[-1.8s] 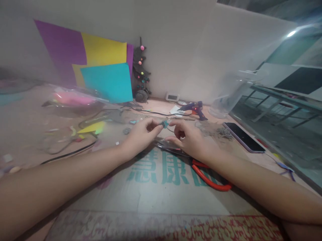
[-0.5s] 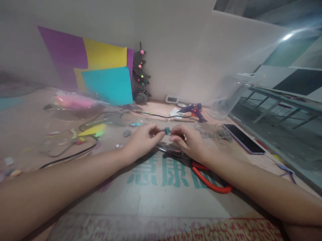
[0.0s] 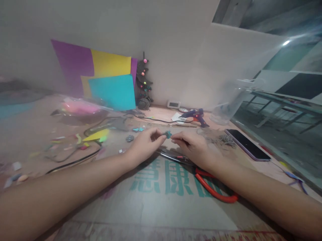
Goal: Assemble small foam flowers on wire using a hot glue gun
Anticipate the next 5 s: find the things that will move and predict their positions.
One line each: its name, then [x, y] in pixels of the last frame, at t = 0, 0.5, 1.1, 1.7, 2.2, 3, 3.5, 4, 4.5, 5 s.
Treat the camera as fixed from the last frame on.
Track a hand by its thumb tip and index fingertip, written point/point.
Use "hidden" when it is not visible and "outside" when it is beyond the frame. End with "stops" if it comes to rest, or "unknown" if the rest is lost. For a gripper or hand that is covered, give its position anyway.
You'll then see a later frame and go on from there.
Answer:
left hand: [166, 136]/[163, 140] [165, 135]/[162, 139] [168, 138]/[165, 142] [168, 138]/[167, 143] [168, 139]/[168, 144] [167, 139]/[166, 145] [168, 141]/[168, 146] [170, 142]/[169, 145] [170, 142]/[168, 148] [170, 140]/[167, 147]

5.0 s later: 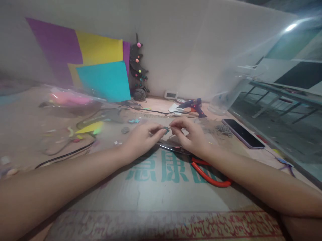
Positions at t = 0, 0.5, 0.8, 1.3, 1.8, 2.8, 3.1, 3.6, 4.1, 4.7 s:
left hand: [167, 130]/[163, 138] [167, 134]/[167, 138] [165, 128]/[163, 137] [164, 129]/[161, 139] [164, 129]/[163, 130] [163, 126]/[163, 131] [164, 128]/[165, 133] [163, 129]/[165, 130] [164, 126]/[166, 130] [165, 127]/[165, 133]
right hand: [173, 128]/[171, 129] [173, 128]/[170, 127] [170, 127]/[167, 126] [169, 128]/[170, 129] [169, 129]/[169, 131] [166, 129]/[168, 129] stops

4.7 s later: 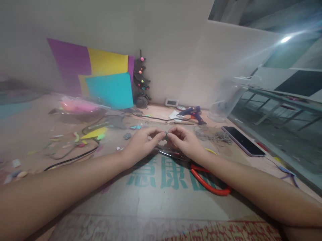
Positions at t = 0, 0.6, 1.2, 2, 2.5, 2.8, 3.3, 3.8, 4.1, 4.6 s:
right hand: [166, 135]/[169, 137] [167, 135]/[167, 137] [166, 135]/[167, 137] [168, 133]/[169, 135] [167, 134]/[167, 137] [168, 131]/[170, 136] [167, 132]/[168, 135] [167, 133]/[168, 136] [167, 133]/[166, 132] [165, 141]/[159, 127]

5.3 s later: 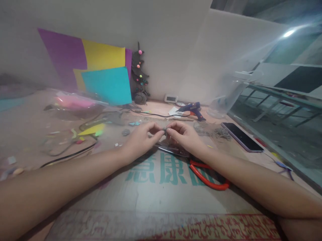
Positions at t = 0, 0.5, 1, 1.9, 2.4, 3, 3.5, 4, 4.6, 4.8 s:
small teal and gray foam flower: [166, 131] [165, 132] [164, 131] [164, 132] [166, 126] [172, 133] [171, 136] [172, 135] [170, 138] [166, 129]
left hand: [163, 132]/[162, 136] [164, 129]/[163, 132] [163, 129]/[163, 133] [162, 129]/[163, 135] [158, 123]/[158, 130] [158, 125]/[156, 136] [167, 137]/[168, 132] [166, 134]/[164, 137] [164, 137]/[166, 138] [163, 132]/[160, 134]
right hand: [166, 130]/[167, 131] [166, 131]/[166, 132] [165, 131]/[166, 132] [165, 130]/[168, 132] [168, 125]/[170, 127] [171, 132]/[170, 134] [167, 135]/[160, 136] [164, 136]/[165, 138] [163, 133]/[163, 138] [168, 123]/[166, 134]

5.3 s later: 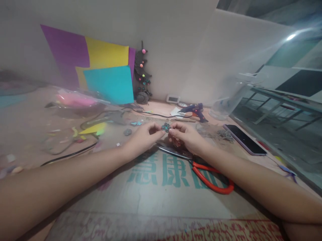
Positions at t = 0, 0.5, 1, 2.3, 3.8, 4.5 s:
left hand: [165, 131]/[161, 134] [168, 132]/[162, 133] [168, 132]/[168, 138] [164, 129]/[161, 133] [166, 131]/[162, 136] [165, 132]/[162, 136]
right hand: [167, 130]/[171, 132] [168, 128]/[173, 128] [168, 136]/[168, 135] [172, 129]/[170, 119] [171, 124]/[169, 128] [168, 130]/[168, 133]

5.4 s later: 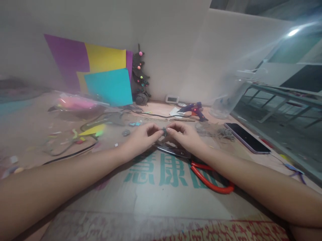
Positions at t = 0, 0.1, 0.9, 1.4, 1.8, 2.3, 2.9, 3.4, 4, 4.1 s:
right hand: [166, 129]/[166, 132] [166, 130]/[166, 133] [167, 128]/[166, 130] [166, 130]/[167, 133] [166, 128]/[166, 132] [166, 131]/[166, 132] [172, 124]/[168, 124] [174, 129]/[167, 125] [174, 132]/[168, 125] [176, 133]/[168, 126]

